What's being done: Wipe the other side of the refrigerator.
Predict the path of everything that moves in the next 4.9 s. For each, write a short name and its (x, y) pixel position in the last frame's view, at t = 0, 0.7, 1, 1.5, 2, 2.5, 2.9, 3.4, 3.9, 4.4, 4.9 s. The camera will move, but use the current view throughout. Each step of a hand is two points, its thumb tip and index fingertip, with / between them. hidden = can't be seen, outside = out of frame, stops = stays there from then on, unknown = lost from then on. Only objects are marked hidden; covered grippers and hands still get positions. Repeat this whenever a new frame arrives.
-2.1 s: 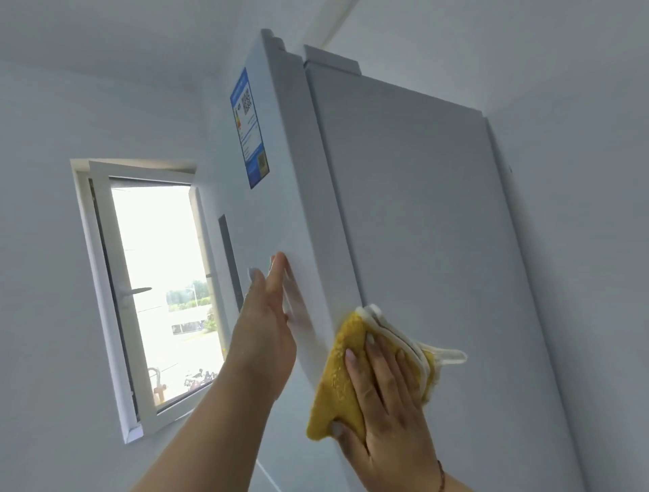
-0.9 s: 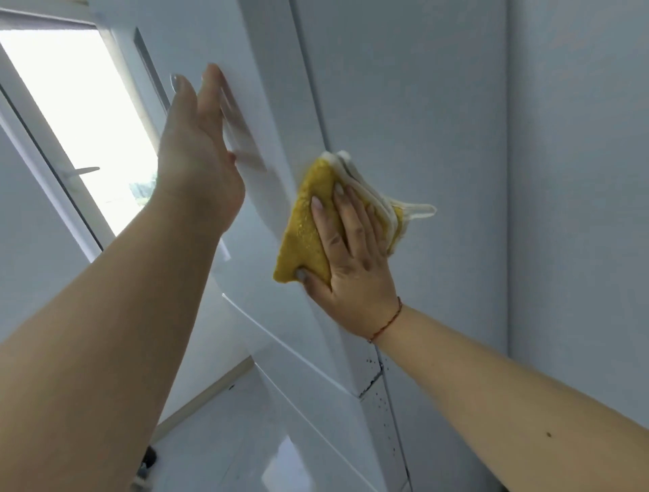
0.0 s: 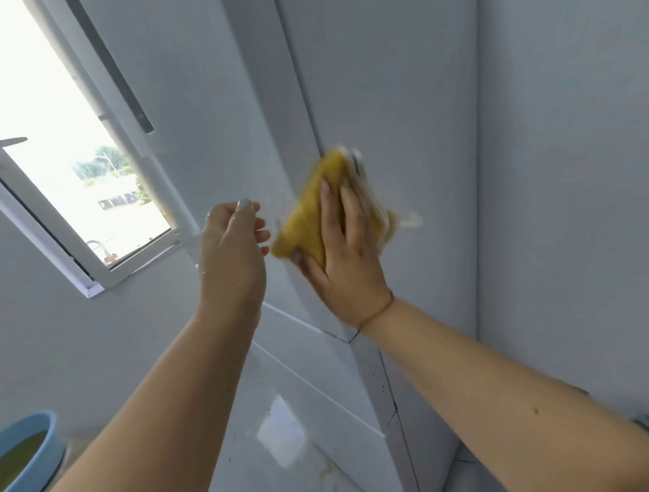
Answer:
yellow rag with white trim: (327, 208) (368, 348) (369, 357) (363, 313) (376, 351) (364, 311) (369, 340) (390, 415) (407, 453) (392, 401) (410, 469)
left hand: (239, 201)/(262, 206) (302, 299)/(298, 269) (309, 312)/(297, 275) (310, 321)/(296, 284) (321, 318)/(300, 287) (317, 321)/(297, 292) (347, 390)/(334, 357) (373, 451)/(357, 410) (381, 471)/(371, 423) (369, 464)/(375, 425) (375, 470)/(373, 423)
right hand: (288, 241)/(322, 182) (341, 368)/(380, 331) (345, 378)/(380, 339) (334, 339)/(366, 298) (360, 379)/(381, 335) (346, 345)/(360, 299) (349, 369)/(368, 334) (375, 432)/(389, 410) (393, 474)/(399, 447) (374, 430)/(378, 395) (395, 487)/(404, 465)

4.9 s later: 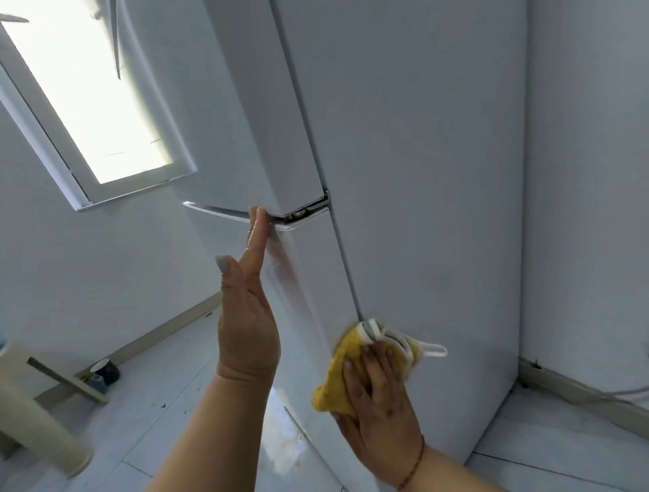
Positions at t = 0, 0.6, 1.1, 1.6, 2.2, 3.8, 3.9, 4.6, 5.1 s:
yellow rag with white trim: (363, 365) (341, 285) (376, 441) (353, 390) (387, 468) outside outside (397, 432) outside
left hand: (233, 251)/(274, 213) (227, 269)/(261, 225) (275, 346)/(287, 308) (265, 365)/(276, 329) (317, 409)/(320, 398) (352, 417)/(359, 433) (352, 416)/(356, 437) (331, 425)/(370, 449) outside/(400, 475)
right hand: (333, 397)/(349, 349) (305, 317)/(320, 266) (362, 462)/(383, 417) (332, 393)/(376, 355) (373, 479)/(390, 440) outside (406, 480)/(388, 490) (412, 387)/(393, 390) (505, 447)/(468, 468)

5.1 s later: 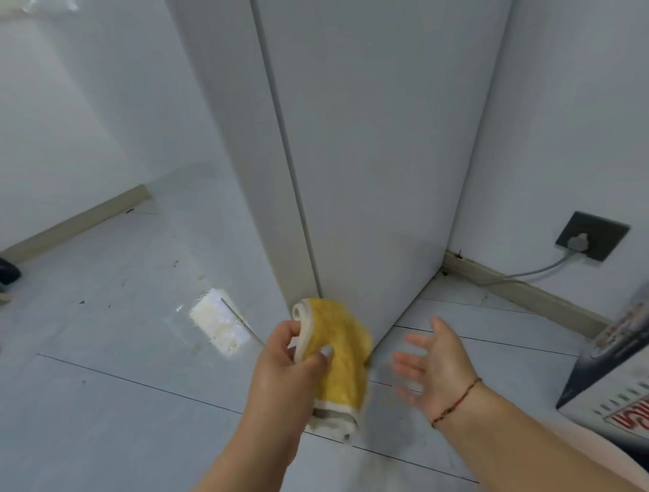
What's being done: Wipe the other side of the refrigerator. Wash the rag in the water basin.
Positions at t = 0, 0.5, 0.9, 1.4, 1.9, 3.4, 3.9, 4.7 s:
yellow rag with white trim: (335, 363) (320, 345) (328, 367) (322, 387) (285, 287) hidden hidden hidden
left hand: (325, 351)/(326, 336) (245, 310)/(267, 311) (233, 288)/(283, 300) (231, 289)/(280, 303) (207, 266)/(253, 272) unknown
right hand: (430, 309)/(392, 330) (352, 312)/(323, 322) (344, 339)/(318, 356) (335, 363)/(313, 365) (311, 257)/(276, 267) unknown

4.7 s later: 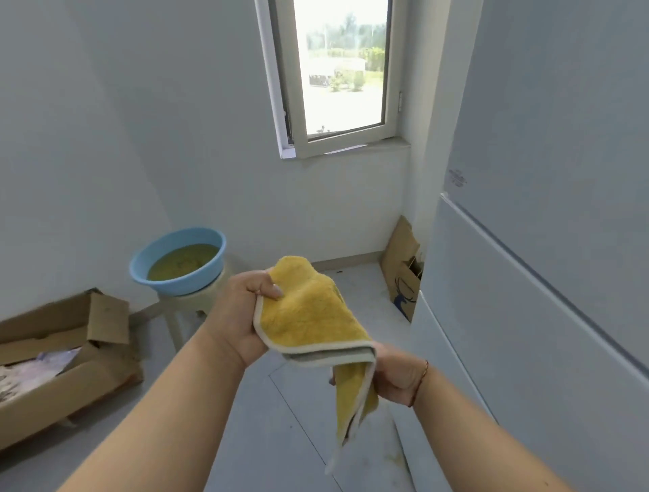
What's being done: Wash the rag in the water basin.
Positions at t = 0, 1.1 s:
yellow rag with white trim: (316, 330) (159, 243)
left hand: (282, 297)/(307, 276) (126, 252)/(122, 236)
right hand: (340, 370)/(323, 355) (196, 243)/(187, 231)

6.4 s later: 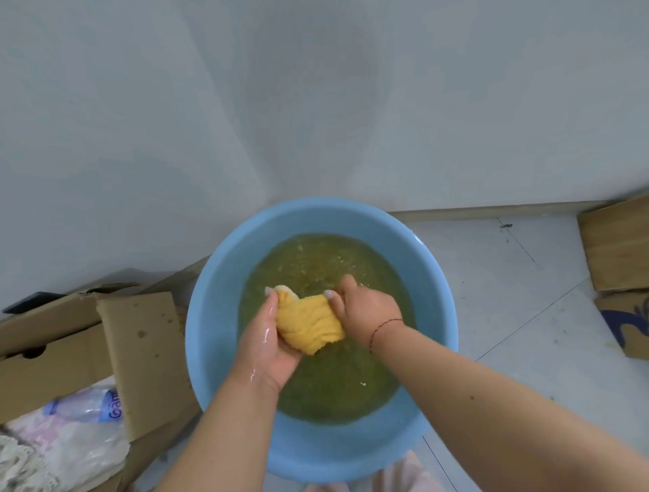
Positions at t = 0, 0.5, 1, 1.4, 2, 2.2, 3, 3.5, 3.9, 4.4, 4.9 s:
yellow rag with white trim: (307, 322) (321, 331) (332, 320) (324, 313) (322, 318) (317, 324) (335, 308) (337, 307) (334, 306) (330, 306) (339, 319)
left hand: (274, 287)/(302, 293) (339, 361)/(341, 320) (306, 272)/(341, 282) (287, 278)/(332, 288) (321, 281)/(317, 285) (309, 278)/(304, 294) (340, 238)/(318, 260) (329, 292)/(319, 295) (322, 300)/(308, 299) (335, 280)/(320, 286) (313, 329)/(333, 280)
right hand: (326, 286)/(342, 289) (334, 330)/(329, 324) (313, 328)/(309, 338) unknown

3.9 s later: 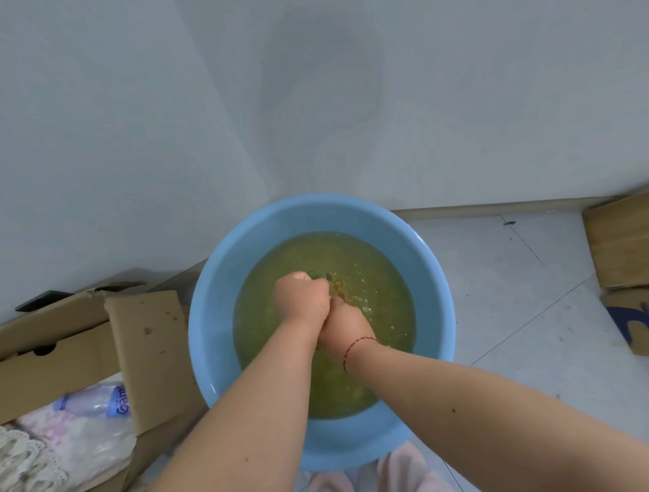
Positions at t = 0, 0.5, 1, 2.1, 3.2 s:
yellow rag with white trim: (333, 299) (329, 298) (336, 309) (405, 274) (423, 254)
left hand: (321, 293)/(307, 291) (333, 272)/(319, 280) (310, 318)/(330, 272) (352, 235)/(338, 224) (390, 260)/(419, 217)
right hand: (317, 323)/(322, 313) (320, 329)/(343, 305) (377, 260)/(371, 275) (455, 234)/(464, 217) (427, 274)/(437, 234)

